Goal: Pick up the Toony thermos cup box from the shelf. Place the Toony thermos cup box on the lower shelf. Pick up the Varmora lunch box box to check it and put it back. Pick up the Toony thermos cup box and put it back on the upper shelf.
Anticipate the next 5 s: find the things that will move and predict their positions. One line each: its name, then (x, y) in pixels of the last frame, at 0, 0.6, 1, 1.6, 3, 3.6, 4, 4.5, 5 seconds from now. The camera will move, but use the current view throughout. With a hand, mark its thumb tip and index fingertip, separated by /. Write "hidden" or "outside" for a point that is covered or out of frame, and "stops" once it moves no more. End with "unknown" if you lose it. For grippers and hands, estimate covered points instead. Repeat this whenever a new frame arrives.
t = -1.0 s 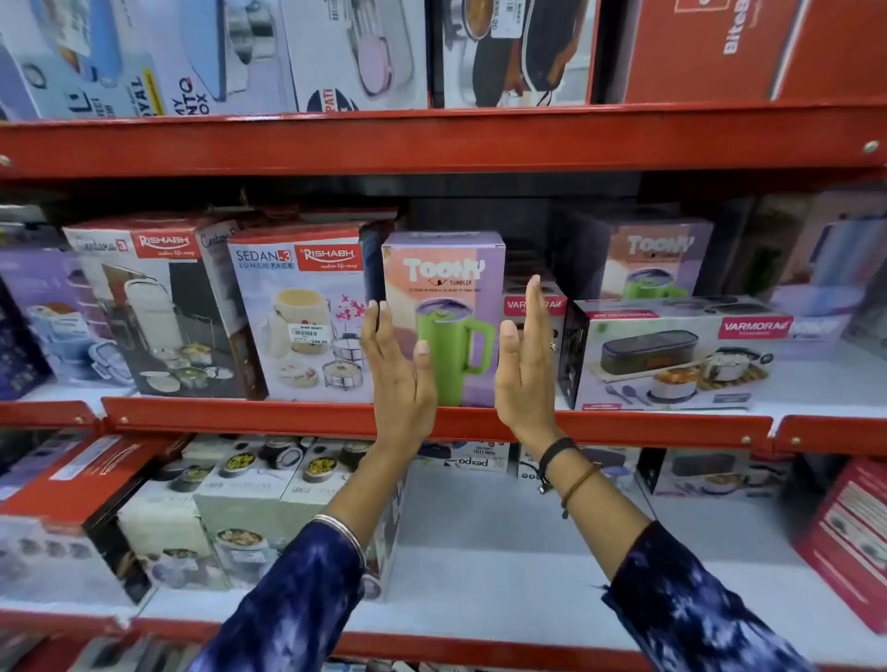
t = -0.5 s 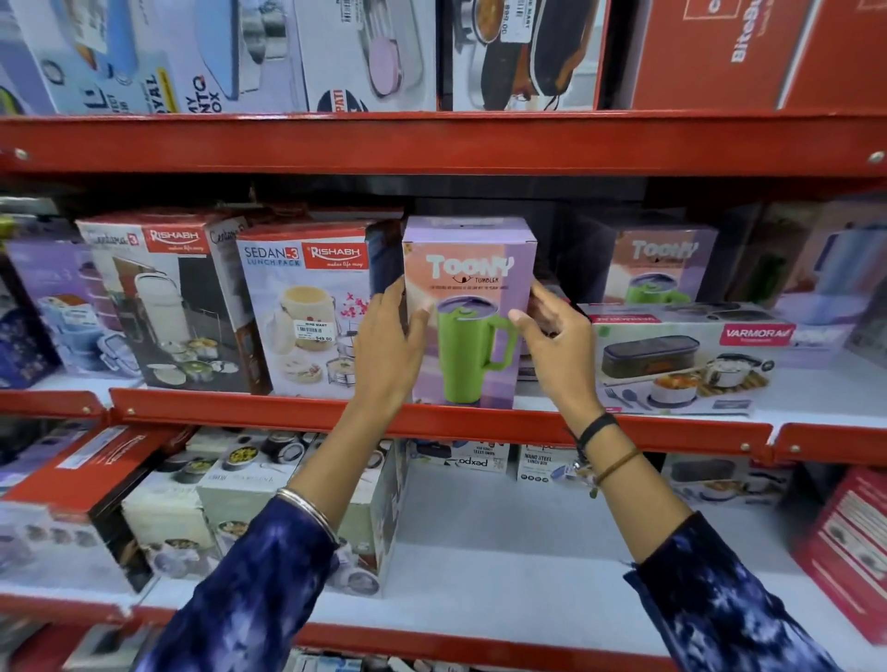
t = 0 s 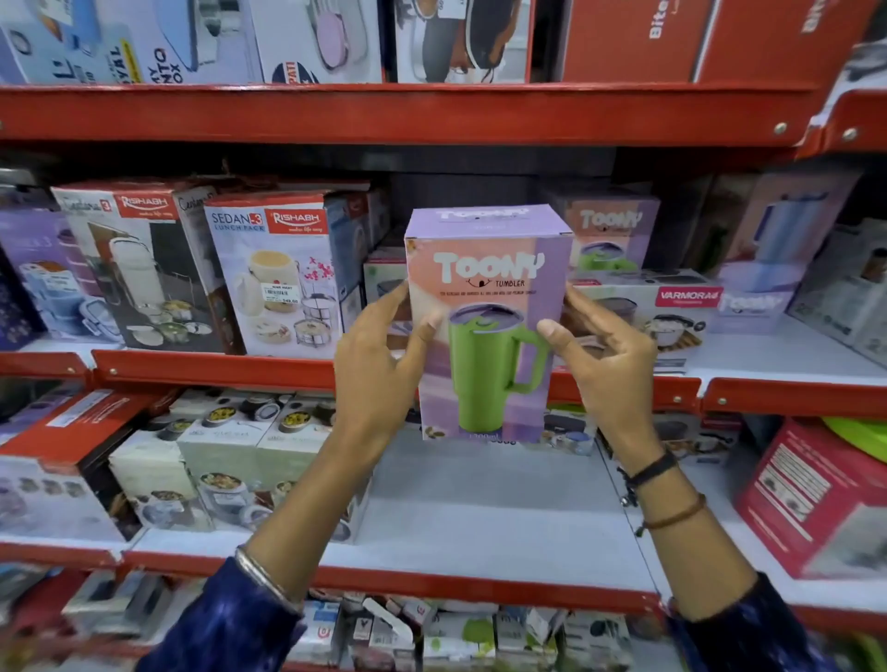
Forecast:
purple Toony tumbler box: (485, 327) (534, 478) (530, 480) (524, 496) stops
Varmora lunch box carton: (651, 323) (651, 323) (651, 323) (651, 323) (564, 375) (499, 297) (440, 310) stops
left hand: (433, 311)/(409, 282) (489, 487)/(484, 453) (486, 499)/(489, 476) (513, 433)/(509, 412) (454, 377)/(449, 361) (416, 322)/(400, 300) (407, 337)/(368, 311) (434, 346)/(393, 315) (492, 447)/(480, 411)
right hand: (543, 325)/(572, 279) (582, 492)/(595, 453) (566, 500)/(577, 473) (625, 429)/(635, 407) (672, 384)/(671, 362) (580, 324)/(609, 285) (507, 332)/(529, 298) (504, 340)/(510, 294) (583, 445)/(592, 416)

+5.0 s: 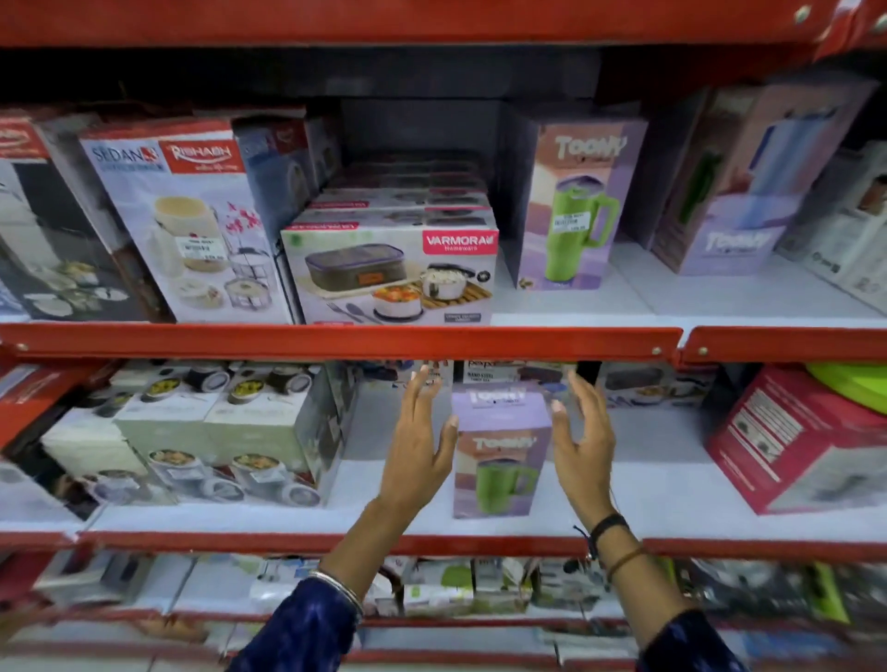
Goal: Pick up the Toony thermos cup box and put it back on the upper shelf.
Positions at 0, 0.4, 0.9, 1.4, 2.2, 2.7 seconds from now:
purple Toony tumbler box: (498, 452) (498, 451) (503, 454) (531, 376) (633, 199) (596, 228)
left hand: (457, 414)/(445, 375) (466, 471)/(454, 434) (454, 477)/(448, 451) (467, 368)/(457, 344) (556, 240)/(548, 185) (541, 250)/(539, 202)
right hand: (555, 406)/(566, 375) (538, 469)/(539, 436) (553, 480)/(557, 448) (608, 375)/(625, 341) (686, 240)/(732, 181) (639, 250)/(671, 204)

